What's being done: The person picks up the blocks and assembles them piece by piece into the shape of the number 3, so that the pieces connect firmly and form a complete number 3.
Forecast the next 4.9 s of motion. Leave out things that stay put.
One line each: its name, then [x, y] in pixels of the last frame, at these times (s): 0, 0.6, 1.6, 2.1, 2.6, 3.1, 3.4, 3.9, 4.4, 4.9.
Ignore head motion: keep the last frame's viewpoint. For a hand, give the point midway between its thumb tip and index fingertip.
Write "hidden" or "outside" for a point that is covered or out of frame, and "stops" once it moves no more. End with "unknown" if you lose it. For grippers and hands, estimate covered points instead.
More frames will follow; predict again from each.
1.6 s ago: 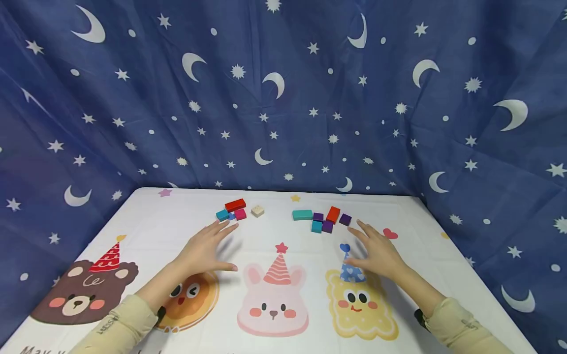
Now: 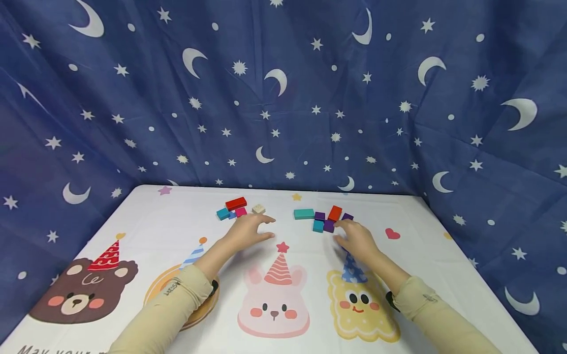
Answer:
long turquoise block: [304, 213] [304, 213] [304, 213] [304, 213] [303, 216] [300, 213] [296, 212] [292, 212] [285, 206] [274, 209]
left hand: [274, 228] [282, 220] [298, 214] [301, 214] [300, 217] [296, 214] [293, 213] [289, 213] [282, 208] [271, 210]
right hand: [333, 231] [327, 227] [316, 227] [318, 225] [319, 227] [318, 228] [319, 228] [320, 227] [318, 224] [316, 225]

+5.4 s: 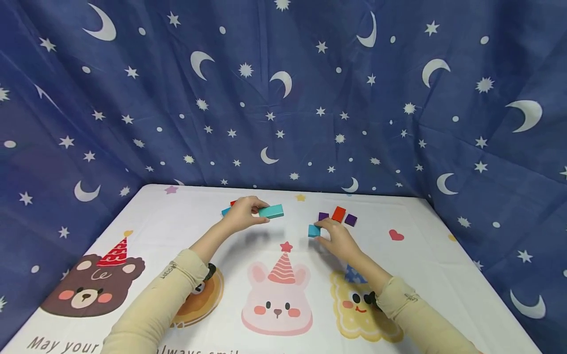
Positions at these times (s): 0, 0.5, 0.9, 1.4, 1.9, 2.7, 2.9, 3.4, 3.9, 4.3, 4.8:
long turquoise block: [271, 211] [267, 232] [270, 238] [271, 241] stops
small blue block: [315, 231] [308, 235] [301, 241] [294, 241] [289, 243] stops
left hand: [269, 215] [265, 233] [267, 240] [268, 241] stops
right hand: [313, 231] [308, 236] [301, 242] [295, 242] [288, 246] [288, 247] [289, 247] [289, 248] [289, 247] [288, 247] [286, 244]

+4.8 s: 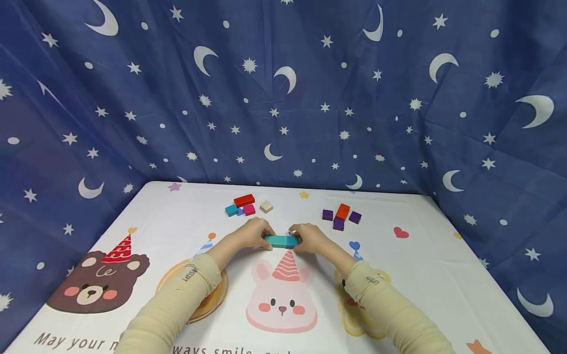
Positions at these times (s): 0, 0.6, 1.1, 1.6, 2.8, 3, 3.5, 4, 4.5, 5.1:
right hand: [290, 241] [295, 239] [306, 233] [326, 223] [349, 217] [351, 219] [353, 219] [357, 221] [357, 219] [351, 214]

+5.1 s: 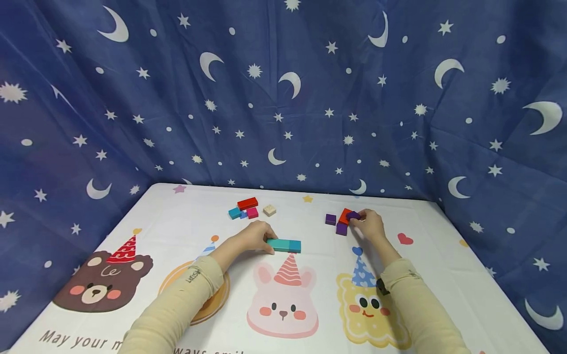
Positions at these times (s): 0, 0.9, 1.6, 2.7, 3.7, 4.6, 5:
small purple block: [353, 216] [323, 220] [308, 229] [304, 237] stops
right hand: [355, 218] [324, 221] [309, 230] [305, 238] stops

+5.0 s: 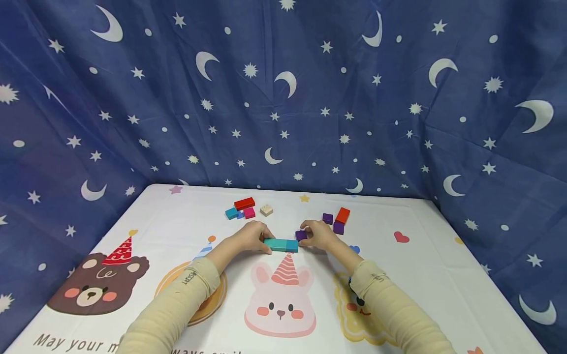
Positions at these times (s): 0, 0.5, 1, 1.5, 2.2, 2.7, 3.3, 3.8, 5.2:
right hand: [299, 237] [301, 237] [300, 237] [301, 237] [301, 236] [308, 233] [322, 231] [333, 231] [340, 231]

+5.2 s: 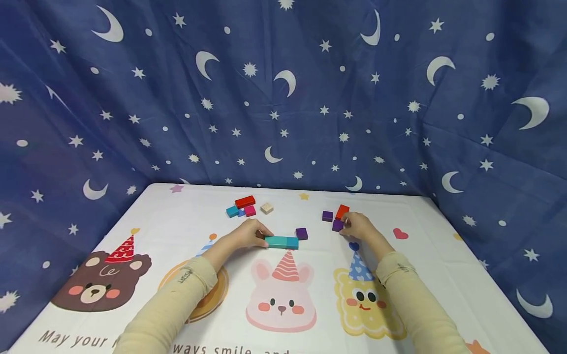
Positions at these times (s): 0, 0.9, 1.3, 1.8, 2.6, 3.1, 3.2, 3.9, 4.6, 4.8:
small purple block: [338, 225] [337, 232] [332, 235] [315, 245] [304, 254] stops
right hand: [339, 228] [339, 235] [334, 236] [317, 246] [305, 255] stops

